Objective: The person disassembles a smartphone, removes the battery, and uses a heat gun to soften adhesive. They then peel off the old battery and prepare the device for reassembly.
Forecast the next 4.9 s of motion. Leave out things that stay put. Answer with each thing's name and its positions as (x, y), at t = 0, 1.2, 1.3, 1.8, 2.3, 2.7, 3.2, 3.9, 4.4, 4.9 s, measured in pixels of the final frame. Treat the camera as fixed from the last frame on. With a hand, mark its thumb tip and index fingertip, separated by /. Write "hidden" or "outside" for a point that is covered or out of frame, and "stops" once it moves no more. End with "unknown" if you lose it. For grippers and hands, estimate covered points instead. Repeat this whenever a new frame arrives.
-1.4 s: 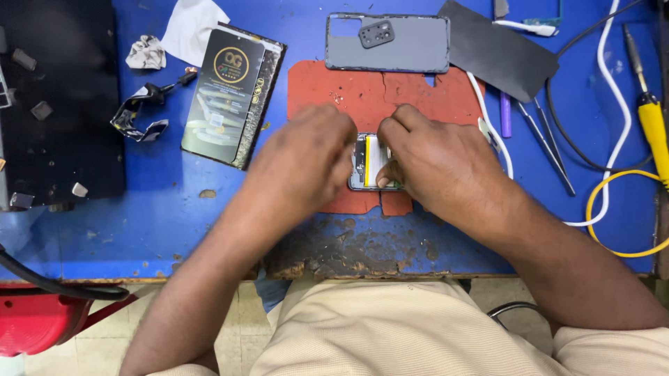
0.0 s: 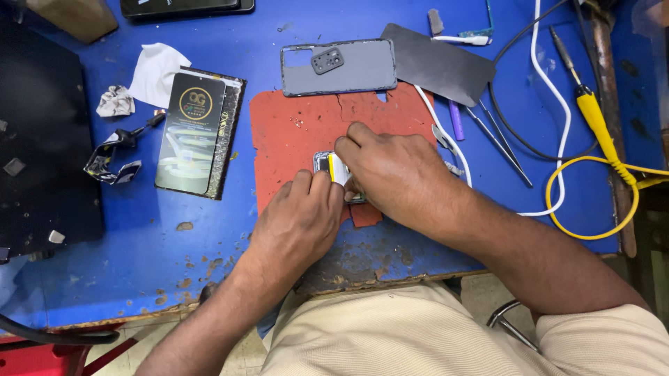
left hand: (332, 203)/(325, 201) (301, 143)/(294, 138) (309, 160)/(302, 155) (325, 209)/(321, 196) (318, 196)/(316, 190) (290, 124)/(287, 114) (298, 174)/(295, 165) (314, 214)/(315, 202) (315, 204)/(313, 197) (298, 156)/(295, 153)

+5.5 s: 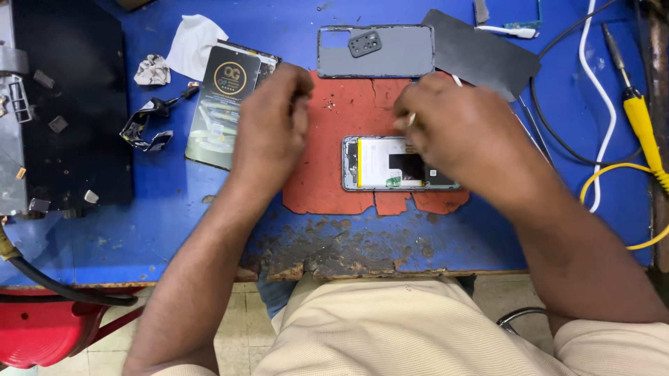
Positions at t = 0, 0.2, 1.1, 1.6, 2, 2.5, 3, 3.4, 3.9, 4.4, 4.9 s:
blue smartphone without back cover: (400, 164) (400, 164) (396, 158) (348, 148) (351, 152) (369, 127) (391, 166) (389, 176) (392, 180) (397, 187) (375, 201)
gold precision screwdriver: (411, 119) (429, 107) (453, 121) stops
left hand: (302, 99)/(304, 87) (324, 126)/(328, 105) (371, 182)/(354, 169) (333, 177)/(325, 160) (329, 183)/(330, 163) (386, 235)/(378, 184) (318, 173)/(312, 161) (329, 174)/(328, 168) (329, 181)/(332, 177) (331, 190)/(335, 183) (354, 203)/(360, 173)
right hand: (408, 127)/(405, 114) (424, 113)/(425, 98) (476, 44)/(480, 40) (457, 123)/(457, 113) (431, 154)/(427, 142) (390, 163)/(384, 126) (421, 171)/(381, 135) (421, 178)/(379, 140) (424, 181)/(385, 139) (428, 187)/(382, 148) (402, 178)/(387, 141)

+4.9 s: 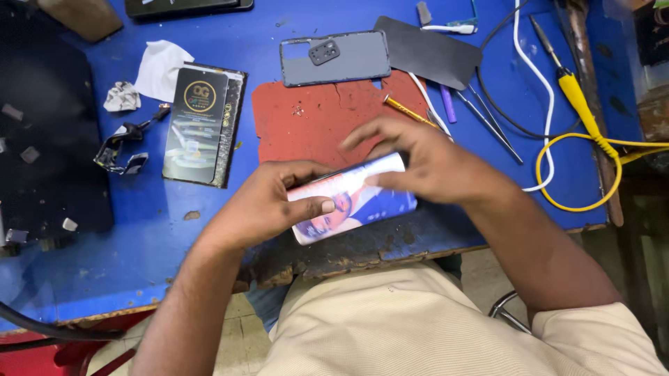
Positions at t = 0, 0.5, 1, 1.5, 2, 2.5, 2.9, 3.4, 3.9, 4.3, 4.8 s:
blue smartphone without back cover: (352, 198) (311, 139) (302, 133) (297, 134) (300, 138) (296, 135) (283, 138) (280, 146) (283, 158) (280, 176) (277, 182)
small scalpel blade: hidden hidden hidden hidden hidden hidden hidden hidden (376, 174) (360, 182) hidden
left hand: (332, 202)/(335, 174) (306, 156)/(301, 136) (305, 157)/(283, 117) (302, 153)/(287, 122) (324, 167)/(280, 109) (327, 161)/(289, 118) (321, 167)/(282, 129) (320, 172)/(285, 141) (321, 184)/(311, 166) (321, 193)/(297, 172) (321, 199)/(297, 177)
right hand: (374, 174)/(356, 141) (465, 112)/(463, 104) (439, 123)/(441, 109) (452, 109)/(452, 96) (447, 113)/(458, 103) (447, 118)/(459, 111) (474, 72)/(486, 71) (454, 104)/(454, 93) (390, 176)/(385, 161) (374, 186)/(370, 174) (377, 189)/(367, 179)

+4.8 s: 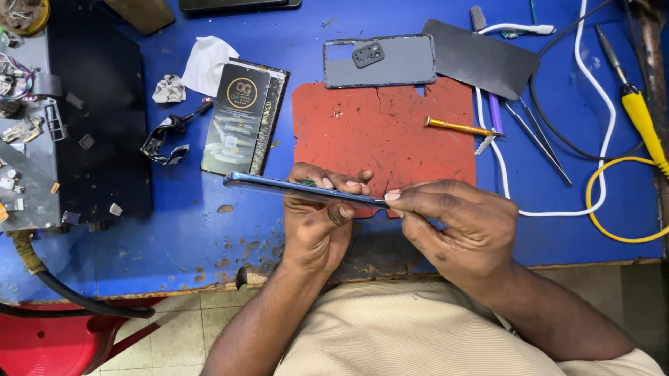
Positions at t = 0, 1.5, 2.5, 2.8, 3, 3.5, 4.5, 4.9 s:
blue smartphone without back cover: (305, 191) (317, 182) (347, 146) (350, 141) (350, 141) (359, 128) (349, 137) (334, 139)
SIM card tray: hidden hidden hidden hidden hidden hidden (421, 118) (417, 104)
left hand: (348, 212)/(325, 187) (363, 192)/(349, 169) (377, 163)/(360, 140) (380, 160)/(360, 136) (381, 157)/(350, 121) (374, 160)/(353, 126) (374, 155)/(352, 116) (358, 157)/(343, 130)
right hand: (406, 206)/(397, 196) (399, 189)/(398, 174) (410, 143)/(402, 103) (415, 133)/(423, 96) (411, 118)/(419, 83) (419, 121)/(413, 121) (429, 106)/(424, 106) (426, 93)/(424, 94)

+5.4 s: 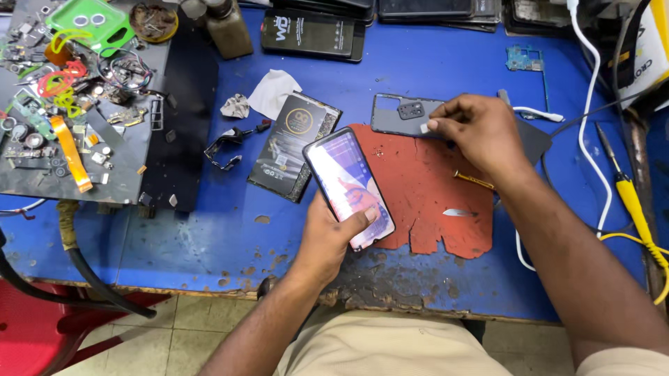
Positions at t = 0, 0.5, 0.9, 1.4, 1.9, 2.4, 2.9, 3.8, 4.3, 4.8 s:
blue smartphone without back cover: (348, 189) (355, 196) (383, 228) (449, 176) (430, 207) (402, 219) (401, 220) (404, 219) (394, 218) (377, 228)
left hand: (373, 212)/(357, 184) (364, 206)/(362, 185) (381, 229)/(401, 216) (409, 210)/(425, 187) (387, 231)/(390, 209) (384, 233)/(391, 212) (378, 238)/(387, 217) (378, 240)/(387, 220) (377, 237)/(386, 216) (377, 237)/(376, 203)
right hand: (431, 122)/(434, 118) (429, 123)/(437, 116) (413, 192)/(419, 154) (452, 171)/(460, 162) (448, 203)/(461, 195) (434, 218)/(458, 209) (432, 219)/(455, 211) (434, 220)/(451, 210) (413, 225)/(421, 219) (392, 234)/(392, 223)

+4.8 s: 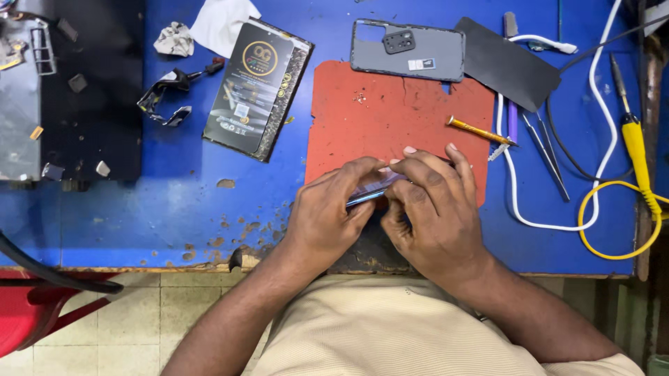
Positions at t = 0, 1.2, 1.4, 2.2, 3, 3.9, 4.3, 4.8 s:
blue smartphone without back cover: (376, 189) (404, 177) (426, 168) (384, 170) (401, 172) (433, 159) (442, 150) (424, 151)
left hand: (375, 198)/(376, 161) (355, 195)/(353, 151) (355, 195)/(353, 152) (390, 177)/(382, 158) (404, 175)/(404, 150) (418, 169)/(425, 145) (410, 169)/(416, 148) (398, 170)/(386, 157)
right hand: (393, 195)/(395, 185) (356, 205)/(354, 189) (352, 204)/(344, 186) (412, 175)/(438, 155) (431, 188)/(432, 155) (470, 154)/(484, 147) (489, 147)/(483, 139) (466, 150)/(469, 138)

